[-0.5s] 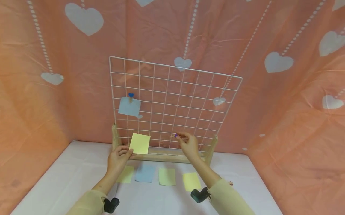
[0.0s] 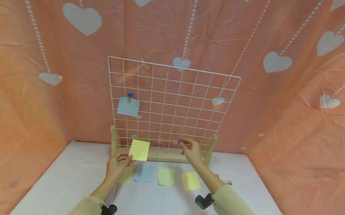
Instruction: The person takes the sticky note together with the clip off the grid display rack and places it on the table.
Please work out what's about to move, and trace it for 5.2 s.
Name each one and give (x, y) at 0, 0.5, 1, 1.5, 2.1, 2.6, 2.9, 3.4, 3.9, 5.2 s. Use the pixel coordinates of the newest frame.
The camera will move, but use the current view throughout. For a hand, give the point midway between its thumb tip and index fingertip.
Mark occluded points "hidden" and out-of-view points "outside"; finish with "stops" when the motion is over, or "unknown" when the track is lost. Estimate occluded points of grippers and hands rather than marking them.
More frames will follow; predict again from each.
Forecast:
yellow sticky note: (139, 150) (139, 157) (137, 164) (135, 171) (134, 179) (134, 185) (134, 189) (132, 194) (132, 197) (131, 197)
wooden clip with purple heart: (178, 142) (182, 147) (189, 156) (197, 163) (203, 172) (207, 181) (210, 185) (214, 190) (217, 191) hidden
left hand: (129, 156) (128, 162) (127, 169) (124, 174) (122, 181) (122, 186) (122, 189) (122, 193) (121, 196) (114, 169)
right hand: (178, 142) (182, 147) (189, 155) (197, 163) (203, 172) (209, 180) (211, 184) (215, 189) (218, 191) (201, 166)

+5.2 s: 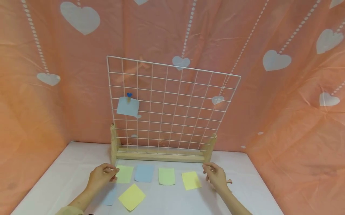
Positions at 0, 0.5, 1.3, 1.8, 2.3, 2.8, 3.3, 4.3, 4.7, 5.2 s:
wooden clip with blue heart: (129, 97) (129, 97) (129, 97) (129, 97) (129, 97) (129, 97) (129, 97) (128, 98) (130, 98) (135, 100)
left hand: (114, 170) (111, 160) (112, 142) (113, 132) (113, 125) (115, 118) (116, 114) (119, 113) (118, 114) (118, 118)
right hand: (201, 165) (184, 153) (163, 132) (151, 119) (142, 109) (130, 99) (127, 95) (127, 96) (129, 96) (135, 98)

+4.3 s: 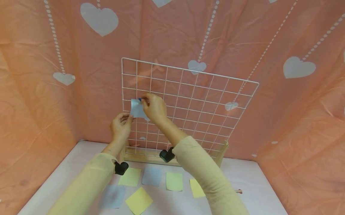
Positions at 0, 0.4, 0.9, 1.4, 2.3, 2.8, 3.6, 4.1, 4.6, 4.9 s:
blue sticky note: (139, 109) (139, 110) (139, 114) (140, 119) (146, 131) (145, 138) (150, 144) (156, 148) (158, 152) (157, 156)
wooden clip with blue heart: (140, 100) (142, 100) (147, 102) (156, 108) (173, 118) (186, 126) (196, 134) (201, 139) (206, 146) (210, 152)
left hand: (130, 115) (129, 116) (129, 119) (129, 124) (135, 135) (133, 142) (137, 147) (143, 150) (145, 154) (144, 158)
right hand: (139, 98) (141, 98) (147, 100) (155, 106) (173, 117) (185, 126) (196, 133) (201, 139) (206, 146) (210, 151)

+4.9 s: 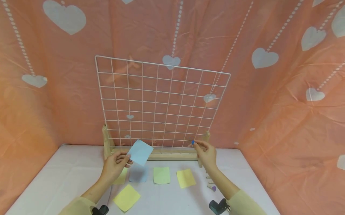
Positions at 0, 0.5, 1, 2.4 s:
blue sticky note: (140, 152) (143, 158) (143, 162) (150, 183)
wooden clip with blue heart: (192, 143) (197, 150) (202, 157) (204, 171)
left hand: (128, 155) (130, 160) (131, 164) (139, 184)
right hand: (192, 143) (198, 149) (201, 156) (204, 171)

